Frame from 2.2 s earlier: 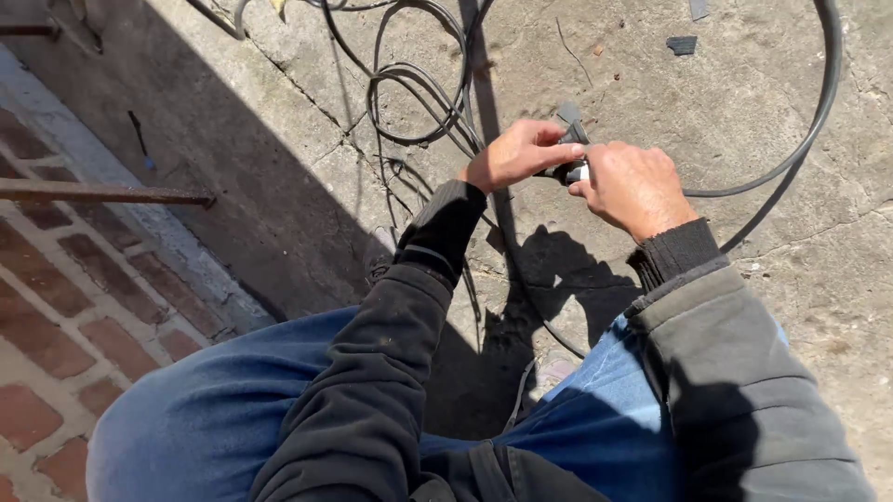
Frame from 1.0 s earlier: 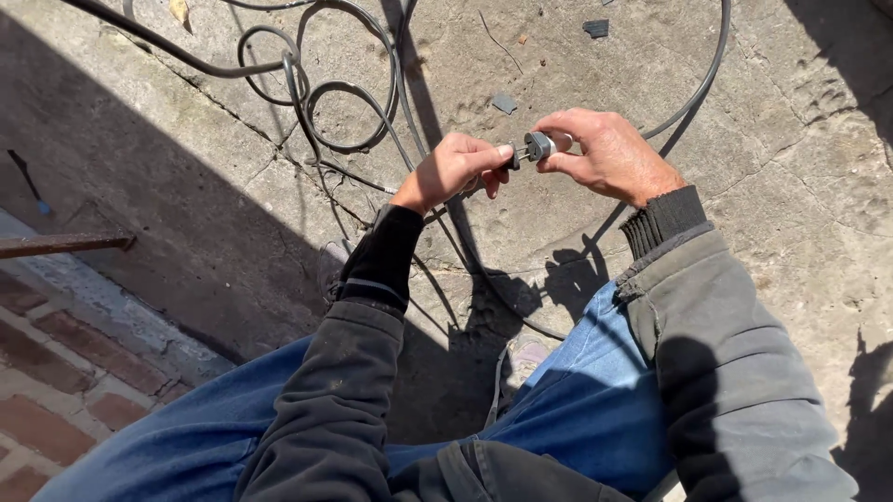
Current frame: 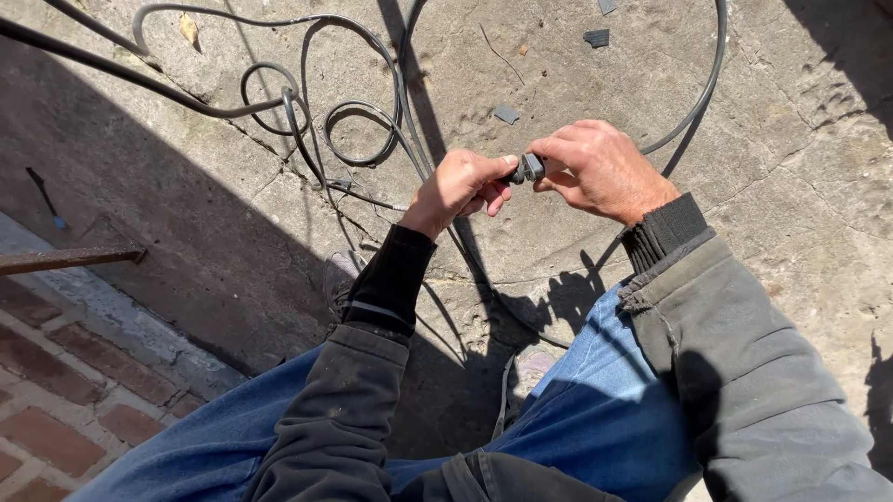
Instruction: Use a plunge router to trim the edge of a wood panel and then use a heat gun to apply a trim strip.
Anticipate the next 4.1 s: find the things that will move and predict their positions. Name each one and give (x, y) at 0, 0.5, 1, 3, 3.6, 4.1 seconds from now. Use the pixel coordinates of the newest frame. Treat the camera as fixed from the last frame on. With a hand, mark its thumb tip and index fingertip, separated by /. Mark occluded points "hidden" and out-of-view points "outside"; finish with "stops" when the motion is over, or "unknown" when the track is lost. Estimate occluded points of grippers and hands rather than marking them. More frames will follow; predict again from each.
black power plug with cord: (513, 172) (518, 158) (475, 177) stops
extension cord with grey and white socket: (537, 166) (412, 193) hidden hidden hidden hidden
left hand: (512, 150)/(505, 188) (522, 142)/(514, 174) (646, 264)/(621, 211) unknown
right hand: (537, 186)/(532, 148) (528, 180)/(529, 142) (531, 251)/(537, 231) unknown

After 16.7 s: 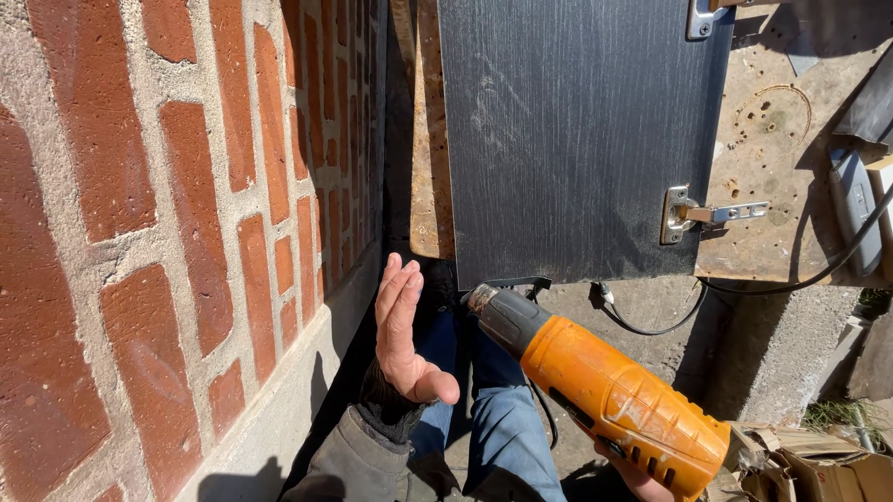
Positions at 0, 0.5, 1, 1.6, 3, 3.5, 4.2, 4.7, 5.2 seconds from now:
orange heat gun: (614, 393) hidden hidden (635, 381) (610, 389) (608, 390) (584, 366) (578, 369) (624, 382)
left hand: (451, 397)/(411, 277) (450, 392)/(411, 274) (452, 397)/(409, 278) outside/(415, 371) (444, 373)/(405, 256) (452, 356)/(412, 243) (432, 333)/(401, 230) (438, 337)/(403, 233) (454, 336)/(418, 231)

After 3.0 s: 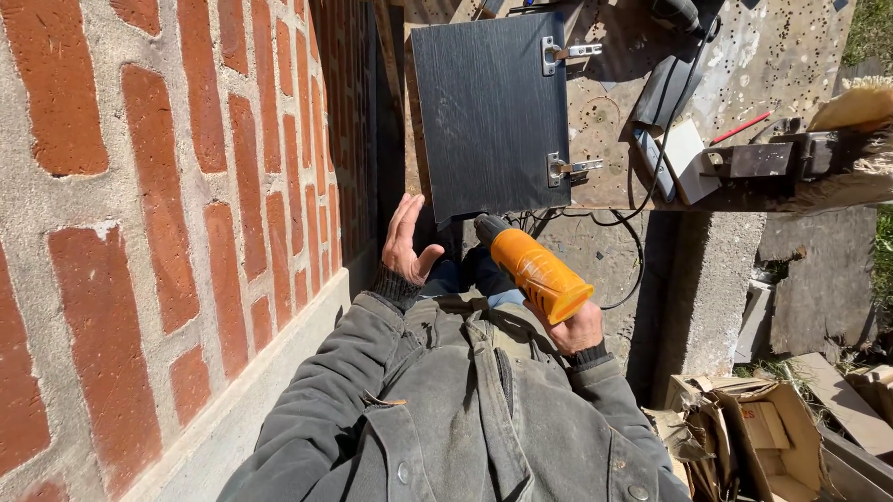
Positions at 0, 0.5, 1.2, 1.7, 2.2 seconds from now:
orange heat gun: (536, 271) (534, 269) (522, 262) (518, 263) (544, 267)
right hand: (528, 309)/(540, 285) (525, 306)/(538, 278) (518, 299)/(528, 271) (514, 301)/(525, 273) (534, 302)/(549, 274)

